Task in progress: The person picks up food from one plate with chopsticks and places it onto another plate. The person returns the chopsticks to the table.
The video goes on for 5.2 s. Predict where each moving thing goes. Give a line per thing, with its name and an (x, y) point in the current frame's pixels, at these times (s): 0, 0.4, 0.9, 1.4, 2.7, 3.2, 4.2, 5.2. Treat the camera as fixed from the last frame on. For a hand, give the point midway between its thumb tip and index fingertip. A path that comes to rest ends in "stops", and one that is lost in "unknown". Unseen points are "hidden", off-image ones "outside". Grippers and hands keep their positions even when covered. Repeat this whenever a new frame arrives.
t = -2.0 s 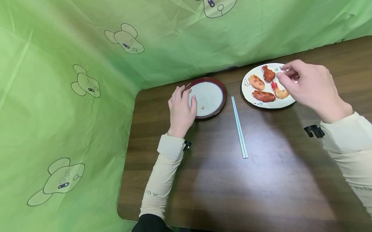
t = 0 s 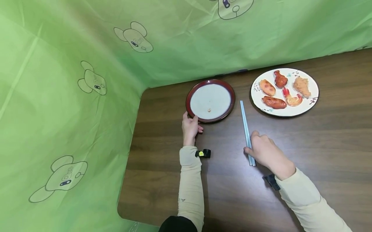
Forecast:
pair of light blue chopsticks: (246, 133) (247, 134) (249, 136) (249, 136) (247, 134) (246, 129) (262, 147) (305, 137)
left hand: (195, 113) (196, 113) (196, 113) (195, 114) (213, 113) (254, 129) unknown
right hand: (254, 147) (254, 147) (258, 147) (255, 151) (253, 151) (251, 141) (262, 149) (288, 136)

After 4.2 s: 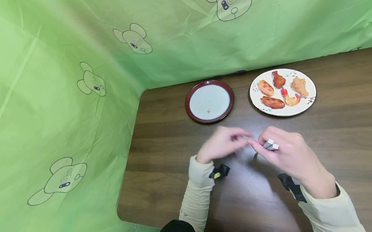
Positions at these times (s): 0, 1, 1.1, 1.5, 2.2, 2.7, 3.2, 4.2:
pair of light blue chopsticks: (263, 145) (304, 135) (320, 128) (336, 110) (324, 106) (318, 106) (318, 106) (326, 107)
right hand: (262, 148) (288, 134) (301, 124) (324, 101) (320, 96) (315, 97) (314, 96) (320, 95)

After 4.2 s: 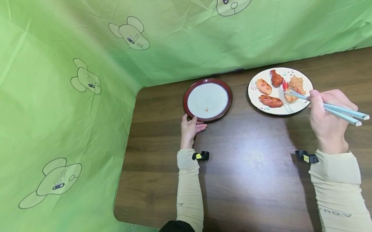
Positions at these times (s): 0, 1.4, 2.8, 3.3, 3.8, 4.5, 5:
pair of light blue chopsticks: (324, 106) (283, 109) (241, 114) (240, 112) (239, 111) (241, 110) (253, 110)
shrimp with red tail: (290, 95) (254, 95) (218, 105) stops
right hand: (319, 94) (279, 100) (237, 108) (234, 107) (232, 105) (234, 104) (247, 102)

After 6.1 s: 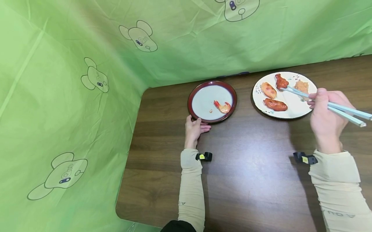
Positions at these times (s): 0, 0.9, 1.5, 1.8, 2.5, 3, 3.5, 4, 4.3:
pair of light blue chopsticks: (324, 104) (340, 102) (334, 99) (333, 100) (331, 97) (334, 101) (335, 103) (335, 102) (331, 102)
right hand: (322, 90) (347, 89) (343, 86) (341, 87) (339, 85) (342, 88) (347, 91) (349, 92) (346, 90)

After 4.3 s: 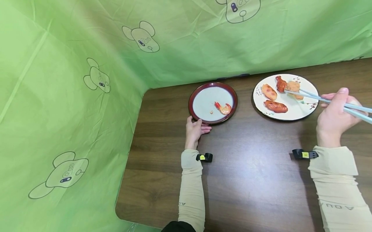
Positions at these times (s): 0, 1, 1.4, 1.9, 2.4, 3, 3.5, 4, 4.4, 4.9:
pair of light blue chopsticks: (331, 103) (300, 104) (278, 102) (258, 101) (252, 100) (247, 100) (247, 100) (248, 100) (258, 99) (282, 97)
pale breaded fried chicken piece: (295, 90) (257, 91) (241, 94) (228, 96) (226, 96) stops
right hand: (346, 92) (300, 90) (277, 91) (256, 91) (249, 91) (245, 92) (245, 92) (246, 91) (256, 89) (281, 86)

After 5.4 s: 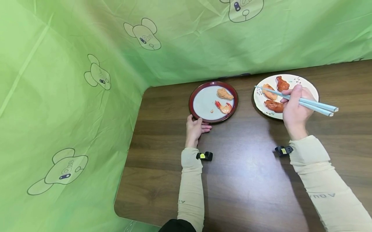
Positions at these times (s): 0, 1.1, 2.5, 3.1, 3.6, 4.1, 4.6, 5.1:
pair of light blue chopsticks: (296, 100) (314, 97) (312, 93) (313, 94) (317, 96) (319, 97) (315, 96) (296, 99)
dark red glazed drumstick: (282, 84) (282, 84) (283, 88) (283, 88) (284, 87) (282, 84) (272, 82) (255, 88)
right hand: (298, 87) (317, 86) (312, 82) (315, 84) (317, 84) (321, 85) (314, 81) (294, 87)

